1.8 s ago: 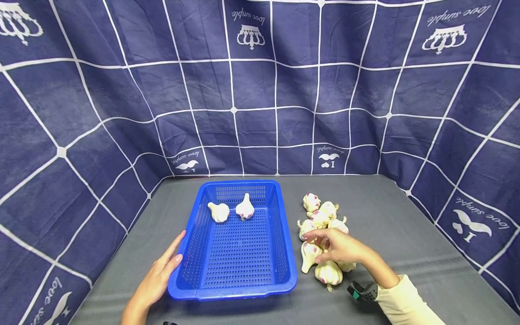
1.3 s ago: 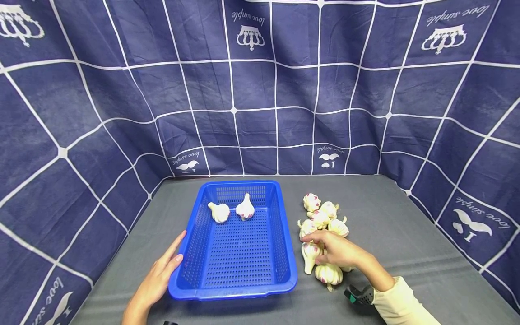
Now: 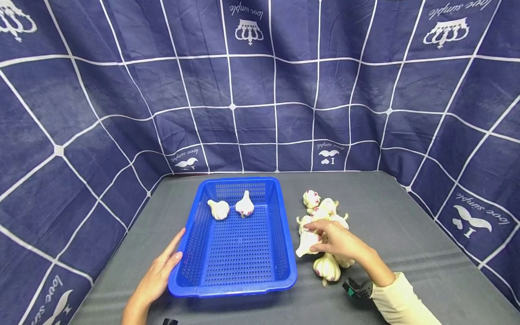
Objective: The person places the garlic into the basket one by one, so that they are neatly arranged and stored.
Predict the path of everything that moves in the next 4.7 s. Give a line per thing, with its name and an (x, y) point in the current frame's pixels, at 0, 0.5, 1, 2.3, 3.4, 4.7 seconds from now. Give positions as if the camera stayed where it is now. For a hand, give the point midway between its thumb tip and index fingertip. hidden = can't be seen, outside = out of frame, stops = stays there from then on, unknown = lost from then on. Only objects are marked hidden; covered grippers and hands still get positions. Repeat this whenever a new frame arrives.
white garlic bulb: (310, 242) (312, 233) (314, 222) (293, 203) (268, 198) (254, 199)
right hand: (307, 242) (312, 232) (314, 220) (290, 205) (267, 200) (253, 205)

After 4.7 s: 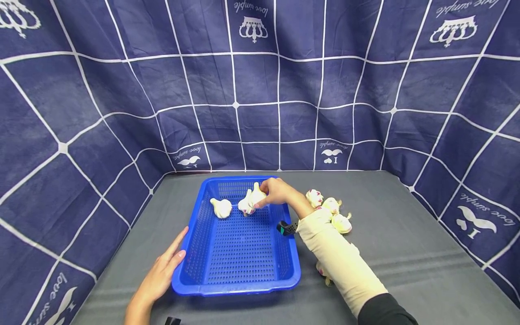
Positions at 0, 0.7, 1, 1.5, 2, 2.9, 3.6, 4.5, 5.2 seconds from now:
right hand: (256, 204) (258, 206) (259, 207) (259, 206) (259, 207) (257, 206) (256, 195) (277, 194) (300, 205)

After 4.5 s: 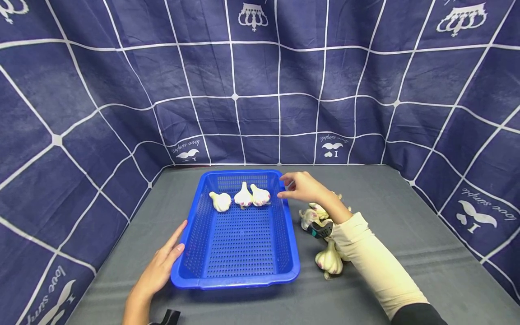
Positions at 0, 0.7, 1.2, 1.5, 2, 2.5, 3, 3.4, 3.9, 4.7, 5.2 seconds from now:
white garlic bulb: (329, 261) (329, 261) (329, 261) (329, 261) (329, 261) (329, 261) (331, 264) (329, 261) (329, 261) (333, 254) (333, 245)
right hand: (277, 189) (300, 200) (322, 215) (331, 225) (341, 237) (338, 252) (330, 261) (328, 267) (327, 264) (328, 256) (331, 247)

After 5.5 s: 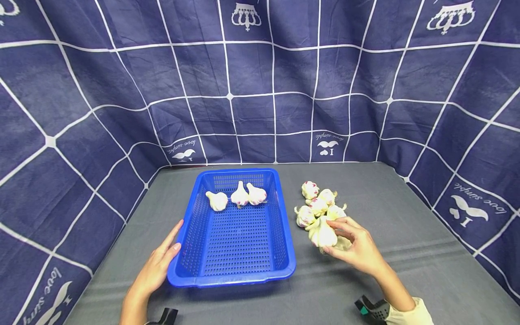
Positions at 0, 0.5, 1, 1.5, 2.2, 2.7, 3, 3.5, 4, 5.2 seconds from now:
white garlic bulb: (323, 235) (318, 231) (303, 215) (285, 204) (261, 192) (247, 187) (238, 186) (228, 191) (216, 196) (214, 216)
right hand: (325, 238) (320, 235) (307, 219) (289, 208) (261, 194) (246, 190) (236, 189) (226, 194) (213, 199) (211, 219)

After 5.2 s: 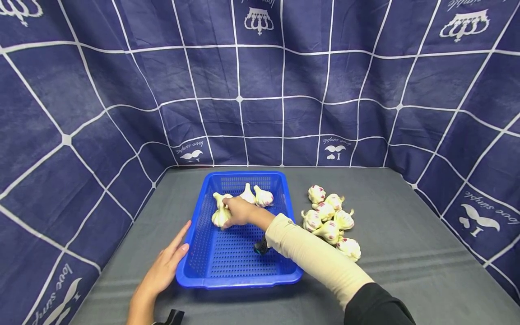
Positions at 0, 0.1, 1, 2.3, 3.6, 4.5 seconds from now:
right hand: (218, 220) (218, 220) (222, 221) (243, 193) (301, 203) (337, 227)

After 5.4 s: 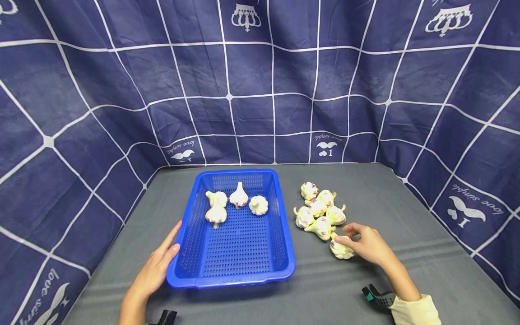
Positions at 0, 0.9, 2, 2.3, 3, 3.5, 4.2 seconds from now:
white garlic bulb: (343, 246) (350, 244) (325, 225) (317, 216) (299, 209) (283, 206) (258, 200)
right hand: (339, 238) (348, 237) (327, 225) (319, 218) (298, 211) (282, 210) (256, 200)

